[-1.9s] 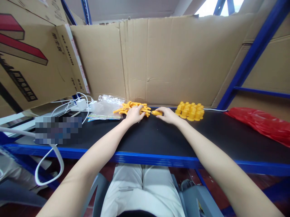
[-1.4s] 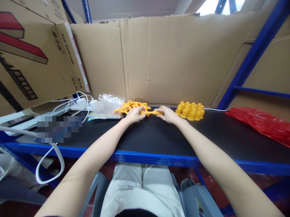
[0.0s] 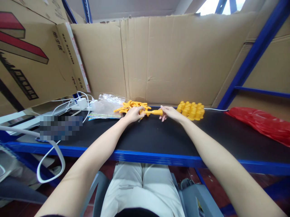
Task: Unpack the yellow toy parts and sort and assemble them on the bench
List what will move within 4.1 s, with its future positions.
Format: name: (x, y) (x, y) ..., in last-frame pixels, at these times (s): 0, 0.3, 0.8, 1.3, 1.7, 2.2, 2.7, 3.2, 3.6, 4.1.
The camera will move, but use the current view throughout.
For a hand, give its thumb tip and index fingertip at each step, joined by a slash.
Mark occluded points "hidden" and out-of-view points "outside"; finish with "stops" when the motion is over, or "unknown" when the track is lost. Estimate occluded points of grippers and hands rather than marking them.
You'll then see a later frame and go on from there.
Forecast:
yellow plastic corkscrew sleeve: (157, 112) (157, 112) (156, 111) (157, 111) (156, 112) (156, 112) (155, 111) (156, 112) (158, 108) (170, 109)
yellow-handled metal corkscrew: (146, 112) (146, 112) (146, 111) (146, 111) (145, 112) (145, 112) (145, 112) (145, 112) (149, 110) (164, 107)
left hand: (144, 114)/(145, 112) (144, 113)/(144, 112) (144, 113)/(144, 111) (144, 113)/(145, 111) (146, 114)/(144, 111) (146, 115)/(144, 111) (145, 115)/(144, 111) (145, 115)/(144, 111) (147, 116)/(147, 106) (145, 114)/(147, 106)
right hand: (160, 105)/(158, 111) (158, 112)/(160, 112) (158, 106)/(159, 114) (159, 105)/(160, 116) (159, 105)/(160, 117) (158, 108)/(158, 116) (157, 110)/(158, 113) (157, 108)/(159, 114) (161, 106)/(159, 108) (168, 111)/(170, 108)

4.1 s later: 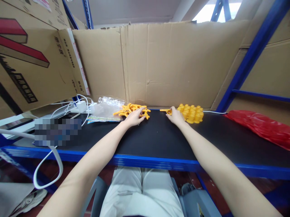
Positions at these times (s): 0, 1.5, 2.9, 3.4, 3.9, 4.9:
yellow plastic corkscrew sleeve: (169, 112) (176, 113) stops
yellow-handled metal corkscrew: (163, 110) (170, 109) stops
yellow plastic corkscrew sleeve: hidden hidden (164, 116) (166, 115) (165, 116) (152, 116)
left hand: (145, 117)/(146, 109) (140, 115)/(142, 110) (125, 113)/(126, 110) (126, 113)/(126, 112) unknown
right hand: (167, 114)/(169, 110) (177, 114)/(177, 110) (162, 119)/(163, 117) (164, 119)/(166, 118) (162, 120)/(164, 118) (151, 120)/(150, 116)

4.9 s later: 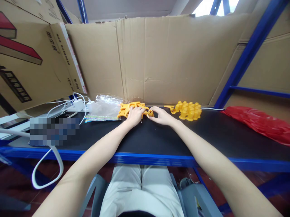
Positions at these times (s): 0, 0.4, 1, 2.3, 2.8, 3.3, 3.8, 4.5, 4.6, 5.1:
left hand: (142, 113)/(145, 112) (143, 113)/(145, 114) (136, 110)/(137, 107) (142, 116)/(142, 113) (140, 114)/(140, 111) stops
right hand: (150, 117)/(148, 114) (148, 121)/(146, 118) (152, 118)/(152, 117) (155, 115)/(150, 111) (154, 115)/(151, 109) (155, 108)/(154, 111) (155, 108)/(158, 114) stops

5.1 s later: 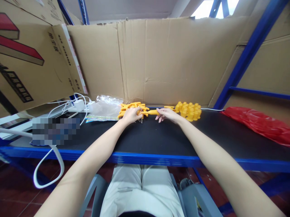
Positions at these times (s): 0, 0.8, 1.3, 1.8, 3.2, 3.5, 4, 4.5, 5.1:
yellow plastic corkscrew sleeve: (154, 112) (153, 111) (154, 111) (153, 112) (153, 113) (153, 113) (153, 112) (153, 112) (173, 101)
yellow-handled metal corkscrew: (144, 112) (143, 112) (143, 112) (143, 112) (143, 113) (143, 113) (143, 113) (143, 113) (165, 97)
left hand: (141, 114)/(142, 112) (144, 115)/(142, 112) (144, 115)/(141, 111) (144, 114)/(141, 112) (145, 115)/(142, 112) (146, 115)/(142, 112) (145, 115)/(142, 112) (145, 115)/(142, 112) (143, 113)/(143, 105)
right hand: (156, 109)/(156, 114) (156, 109)/(157, 113) (156, 112)/(156, 109) (156, 111)/(155, 111) (155, 112)/(156, 113) (155, 110)/(156, 115) (156, 108)/(155, 114) (155, 111)/(155, 113) (169, 102)/(173, 99)

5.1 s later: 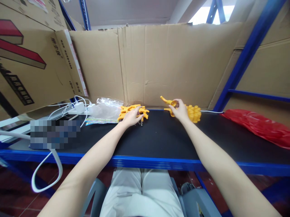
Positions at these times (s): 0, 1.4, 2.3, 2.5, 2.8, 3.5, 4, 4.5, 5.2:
yellow plastic corkscrew sleeve: (173, 104) (173, 110) stops
yellow-handled metal corkscrew: (164, 99) (166, 109) stops
yellow plastic corkscrew sleeve: hidden hidden (160, 118) (160, 118) (160, 117) (155, 118) (155, 117) (156, 116) (155, 114)
yellow-handled metal corkscrew: hidden hidden (136, 114) (136, 114) (136, 114) (140, 113) (142, 113) stops
left hand: (143, 115)/(143, 107) (134, 117)/(138, 116) (135, 116)/(135, 113) (135, 116)/(135, 113) (133, 115)/(136, 113) (134, 112)/(138, 110) (136, 112)/(139, 111) (142, 117)/(145, 114) (142, 116)/(144, 113)
right hand: (169, 105)/(172, 102) (174, 110)/(174, 109) (158, 120)/(160, 117) (158, 122)/(160, 120) (158, 122)/(160, 120) (155, 122)/(153, 118) (153, 121)/(153, 116) (156, 119)/(154, 115) (156, 117)/(154, 113)

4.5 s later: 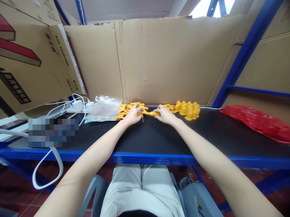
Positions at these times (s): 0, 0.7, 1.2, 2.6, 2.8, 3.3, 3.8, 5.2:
right hand: (155, 116)/(153, 113) (155, 114)/(152, 110) (154, 116)/(152, 110) (155, 108)/(156, 115) (155, 107)/(156, 114) (155, 112)/(156, 112) (152, 109)/(154, 109) (152, 115)/(152, 111)

